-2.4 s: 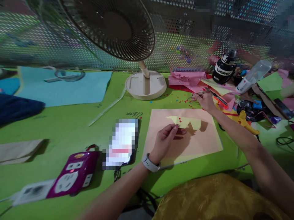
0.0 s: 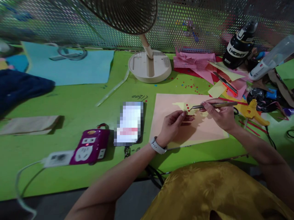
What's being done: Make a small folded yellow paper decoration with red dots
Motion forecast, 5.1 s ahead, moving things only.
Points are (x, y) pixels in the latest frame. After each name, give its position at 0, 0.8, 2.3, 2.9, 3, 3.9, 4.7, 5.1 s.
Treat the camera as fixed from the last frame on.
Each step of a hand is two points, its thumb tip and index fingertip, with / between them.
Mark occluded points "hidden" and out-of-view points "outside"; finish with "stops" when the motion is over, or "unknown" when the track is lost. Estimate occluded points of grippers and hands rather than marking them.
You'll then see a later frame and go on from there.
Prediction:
metal tweezers: (213, 105) (216, 105) (211, 107) (223, 101) (226, 100) (226, 104) (238, 95) (249, 95)
folded yellow paper with red dots: (191, 111) (191, 110) (193, 113) (193, 103) (196, 101) (222, 92) (220, 92) (217, 92)
tiny red dot: (189, 111) (189, 110) (189, 113) (187, 104) (190, 102) (221, 93) (219, 92) (211, 91)
left hand: (188, 112)/(188, 115) (187, 113)/(188, 116) (191, 117)/(189, 118) (191, 118)/(190, 114) (191, 116)/(191, 118) (189, 116)/(189, 119) stops
right hand: (203, 105)/(202, 106) (207, 104)/(204, 102) (197, 112)/(195, 106) (203, 104)/(202, 97) (206, 102)/(206, 95) (223, 113)/(216, 112) (231, 98)/(227, 92) (226, 98)/(225, 91)

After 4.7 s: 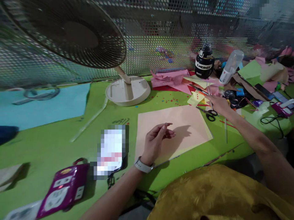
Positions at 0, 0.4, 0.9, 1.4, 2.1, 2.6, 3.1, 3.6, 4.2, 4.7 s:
metal tweezers: (210, 98) (209, 97) (193, 118) (191, 128) stops
folded yellow paper with red dots: (198, 98) (191, 99) (167, 120) (157, 120) (157, 119) (157, 120) (167, 124) (174, 123) (177, 127) (179, 131)
yellow hot glue gun: (227, 108) (227, 108) (227, 108) (226, 108) (228, 102) (187, 121) (191, 112) stops
tiny red dot: (198, 99) (186, 100) (159, 121) (149, 122) (150, 122) (150, 122) (160, 124) (167, 124) (170, 130) hidden
left hand: (167, 125)/(171, 124) (169, 125)/(171, 122) (174, 127)/(171, 128) (169, 125)/(166, 126) (168, 124)/(169, 124) (168, 124)/(168, 125) (176, 130)/(176, 129) (160, 120)/(162, 128) (157, 122)/(164, 123) (170, 129)/(169, 136)
right hand: (209, 101)/(205, 97) (200, 103)/(198, 97) (189, 122)/(184, 120) (222, 115)/(218, 106) (227, 113)/(228, 105) (185, 131)/(187, 126) (183, 124)/(187, 117) (185, 122)/(190, 117) stops

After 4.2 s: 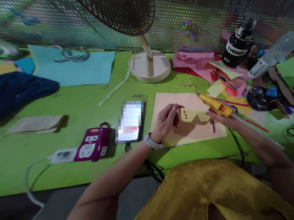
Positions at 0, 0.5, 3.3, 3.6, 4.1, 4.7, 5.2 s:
folded yellow paper with red dots: (194, 116) (196, 121) (176, 113) stops
yellow hot glue gun: (215, 105) (216, 105) (204, 118) stops
tiny red dot: (187, 117) hidden (169, 117) stops
left hand: (177, 106)/(182, 109) (188, 116)/(184, 123) (188, 115)/(194, 119) stops
right hand: (206, 113)/(210, 110) (205, 115)/(208, 111) (200, 128)/(204, 124) stops

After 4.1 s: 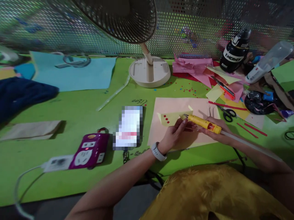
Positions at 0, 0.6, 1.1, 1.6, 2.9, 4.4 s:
folded yellow paper with red dots: (174, 119) (174, 118) (174, 118) (174, 118) (175, 111) (176, 109)
yellow hot glue gun: (204, 124) (204, 124) (205, 124) (204, 124) (252, 108) (254, 107)
tiny red dot: (168, 122) (168, 122) (169, 122) (168, 122) (167, 114) (167, 112)
left hand: (188, 120)/(192, 122) (188, 121)/(192, 122) (189, 121)/(193, 123) (188, 121)/(193, 123) (186, 116)/(188, 118) (185, 115)/(186, 118)
right hand: (200, 131)/(204, 128) (199, 132)/(202, 127) (200, 131)/(204, 127) (200, 131)/(205, 128) (252, 114)/(257, 103) (208, 127)/(209, 129)

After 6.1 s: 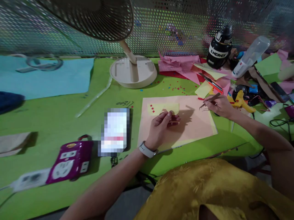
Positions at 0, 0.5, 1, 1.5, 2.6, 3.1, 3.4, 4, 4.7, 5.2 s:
metal tweezers: (210, 100) (209, 100) (186, 76) (183, 80) (184, 78) (192, 85) (191, 110) (195, 103) stops
tiny red dot: hidden hidden hidden hidden hidden (175, 86) (172, 108) (173, 108) (175, 109) (175, 111)
right hand: (205, 102)/(203, 105) (202, 103)/(200, 104) (176, 77)/(177, 79) (175, 82)/(174, 82) (176, 81)/(175, 82) (185, 88)/(182, 86) (187, 113)/(180, 111) (190, 104)/(188, 103) (191, 104)/(190, 104) (190, 106)/(190, 105)

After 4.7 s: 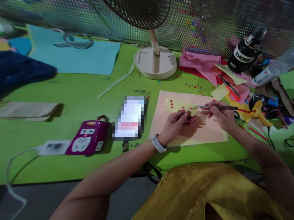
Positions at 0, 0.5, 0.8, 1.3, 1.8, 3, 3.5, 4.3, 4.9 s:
metal tweezers: (215, 108) (214, 109) (214, 109) (214, 109) (215, 108) (214, 114) stops
right hand: (209, 107)/(207, 106) (208, 108)/(206, 107) (209, 109)/(207, 107) (209, 107)/(207, 105) (210, 107)/(208, 105) (207, 115)/(205, 112) (209, 114)/(207, 109) stops

